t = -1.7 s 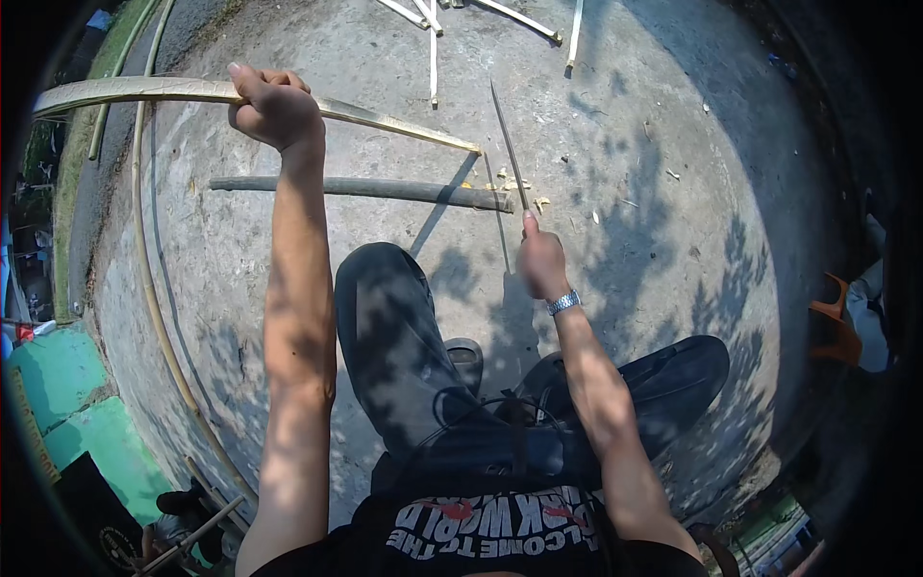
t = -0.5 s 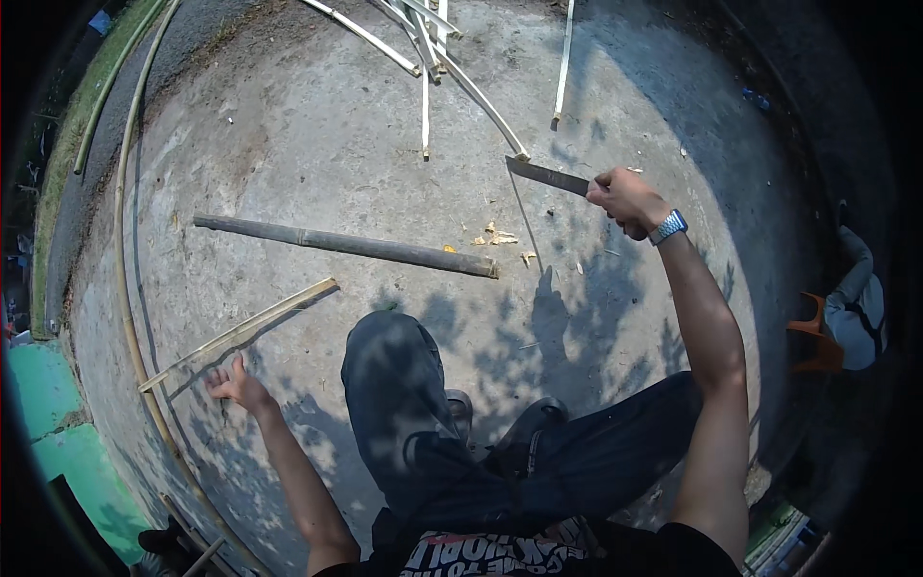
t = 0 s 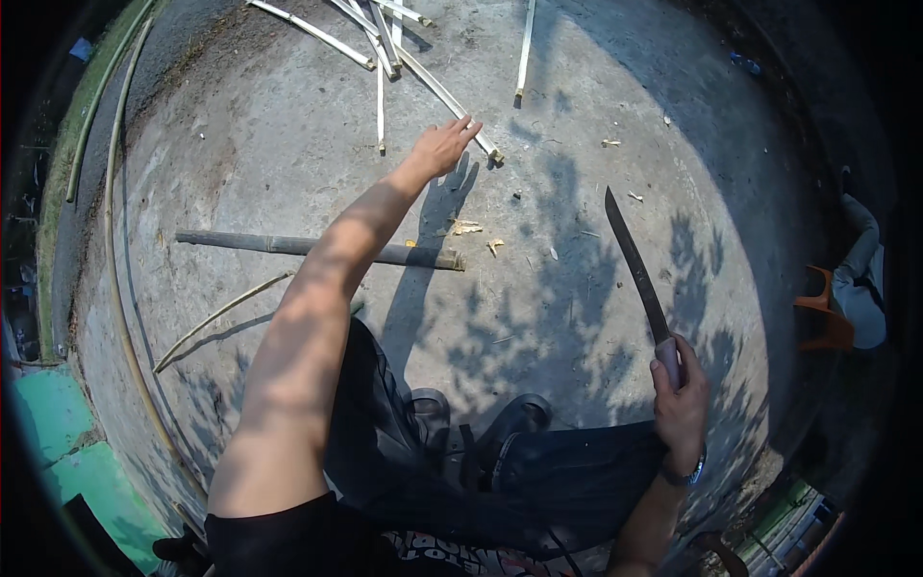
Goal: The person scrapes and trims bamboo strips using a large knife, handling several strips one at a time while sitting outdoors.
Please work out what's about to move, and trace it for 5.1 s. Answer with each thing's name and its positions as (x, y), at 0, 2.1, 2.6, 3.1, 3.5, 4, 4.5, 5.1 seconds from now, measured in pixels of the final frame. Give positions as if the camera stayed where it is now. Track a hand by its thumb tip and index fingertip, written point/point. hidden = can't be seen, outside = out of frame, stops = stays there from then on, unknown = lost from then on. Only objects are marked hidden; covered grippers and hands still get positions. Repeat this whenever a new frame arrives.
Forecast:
large knife: (642, 281) (605, 270) (563, 272) (869, 329) (581, 249) (585, 283) (749, 283) (632, 297)
split bamboo strip: (425, 78) hidden hidden outside outside outside outside (304, 98)
right hand: (659, 359)/(674, 336) (594, 331)/(570, 340) (553, 281)/(539, 303) (809, 432)/(739, 411) (564, 373)/(538, 369) (558, 342)/(538, 356) (708, 357)/(664, 357) (597, 364)/(575, 372)

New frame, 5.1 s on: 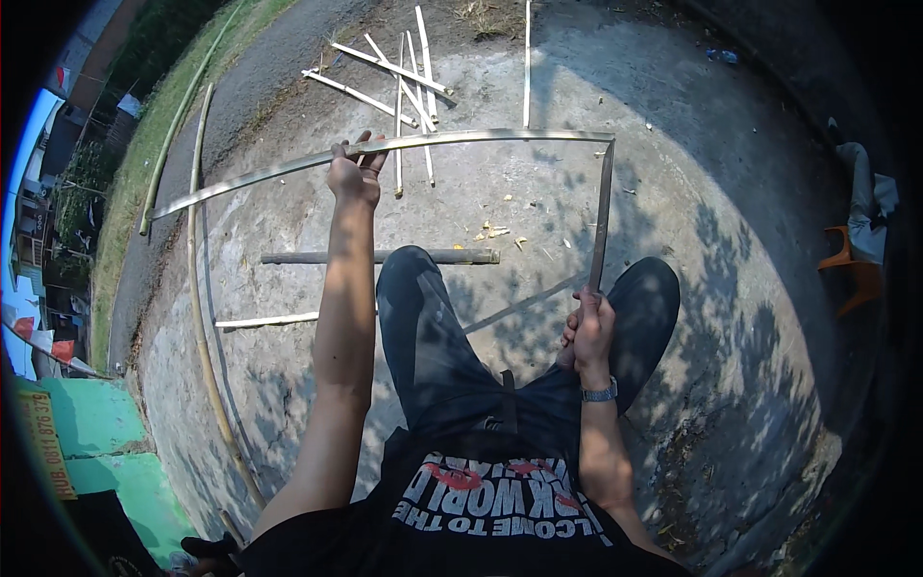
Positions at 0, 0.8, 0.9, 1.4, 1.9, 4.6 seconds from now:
large knife: (601, 231) (597, 246) (587, 229) (546, 211) (527, 229) (529, 237)
split bamboo strip: (382, 144) (400, 79) (404, 77) (415, 82) (438, 103) (465, 121)
left hand: (332, 142)/(352, 135) (381, 38)/(410, 77) (395, 55)/(419, 89) (403, 56)/(431, 81) (387, 24)/(412, 44) (413, 14)/(431, 34)
right hand: (588, 283)/(576, 297) (577, 293)/(571, 306) (565, 283)/(562, 295) (528, 270)/(533, 277) (529, 261)/(531, 286) (540, 254)/(541, 284)

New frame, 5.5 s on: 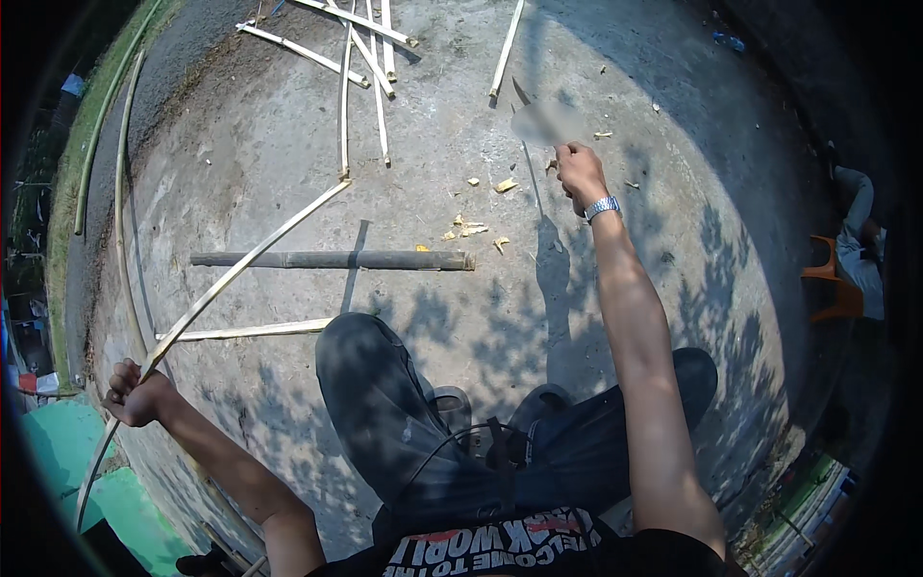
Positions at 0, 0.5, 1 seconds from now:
large knife: (541, 123) (523, 127) (478, 197)
split bamboo strip: (202, 303) (250, 377) hidden
left hand: (106, 384)/(124, 399) (216, 441)/(227, 431) (343, 196)/(322, 194)
right hand: (556, 138)/(557, 151) (538, 150)/(542, 163) (512, 242)/(519, 229)

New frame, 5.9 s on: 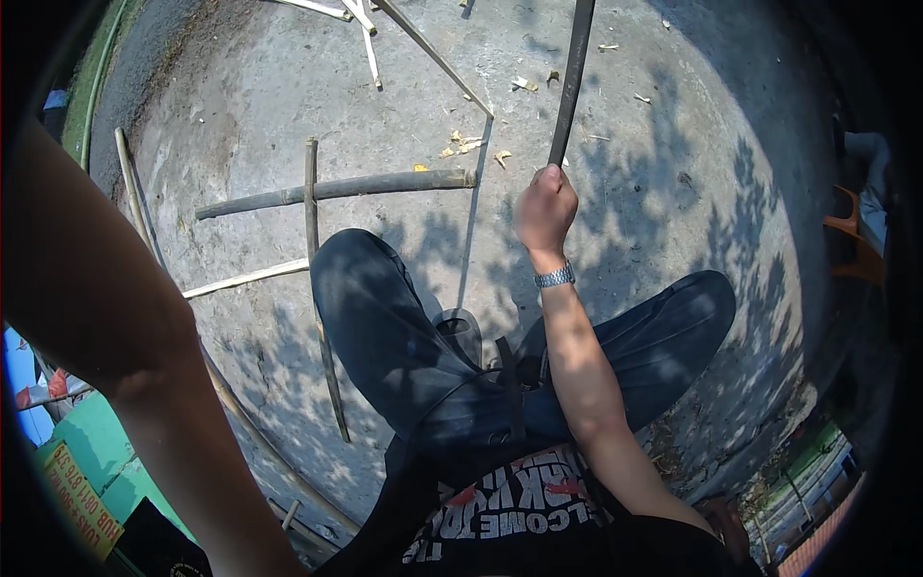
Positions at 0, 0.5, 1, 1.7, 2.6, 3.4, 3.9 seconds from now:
large knife: (571, 87) (579, 90) (567, 163) (556, 149) (617, 238) (532, 159) (615, 81)
split bamboo strip: hidden hidden hidden (241, 232) (295, 301) stops
split bamboo strip: (368, 36) (368, 36) (368, 36) (368, 36) (360, 16) (144, 171) hidden
right hand: (545, 166)/(526, 192) (545, 176)/(538, 199) (561, 192)/(552, 225) (547, 197)/(548, 216) (605, 310)/(605, 304) (556, 259)/(558, 251) (641, 263)/(627, 282)

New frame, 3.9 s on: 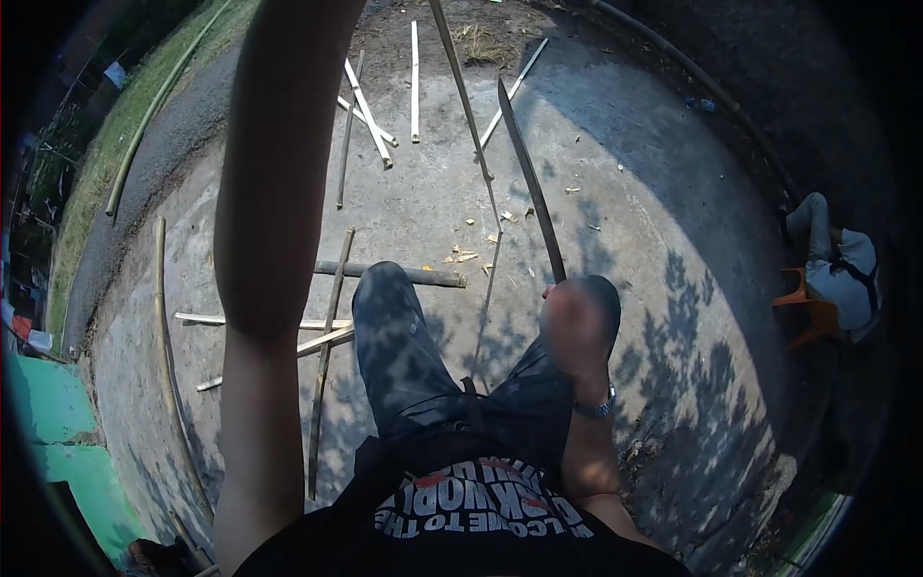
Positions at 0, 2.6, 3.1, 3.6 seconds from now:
large knife: (535, 195) (494, 278) (513, 255) (515, 284)
right hand: (551, 282)/(549, 305) (501, 308)/(500, 325) (507, 294)/(503, 315) (509, 308)/(500, 331)

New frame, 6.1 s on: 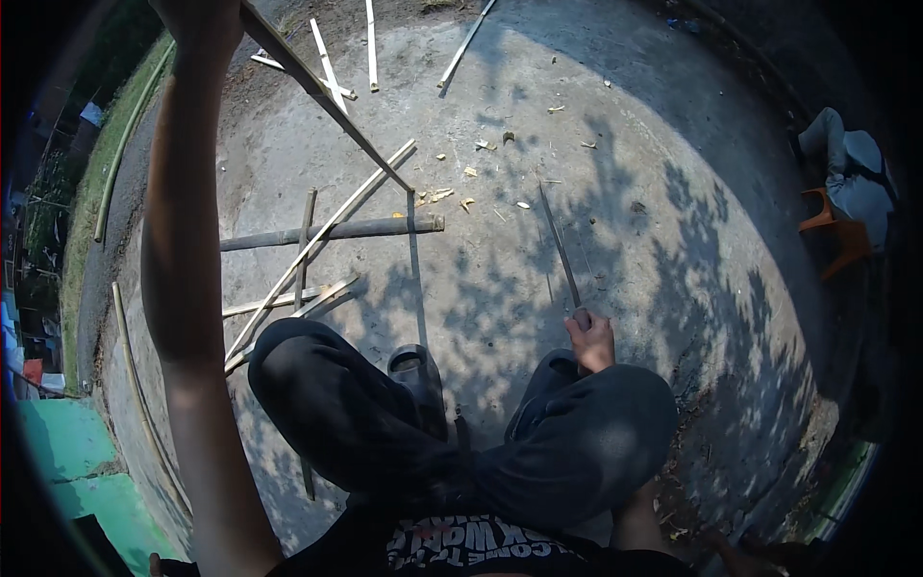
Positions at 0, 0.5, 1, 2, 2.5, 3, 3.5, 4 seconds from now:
large knife: (562, 260) (504, 207) (467, 208) (476, 232) (463, 220) (477, 187) (468, 213) (536, 256)
split bamboo strip: (281, 55) (317, 77) (354, 102) (255, 115) (336, 115) (291, 141) (256, 165) (230, 186)
right hand: (569, 314)/(577, 319) (517, 260)/(521, 274) (481, 255)/(495, 262) (493, 262)/(501, 284) (485, 255)/(491, 278) (485, 243)/(488, 273) (500, 270)/(504, 298) (551, 299)/(550, 327)

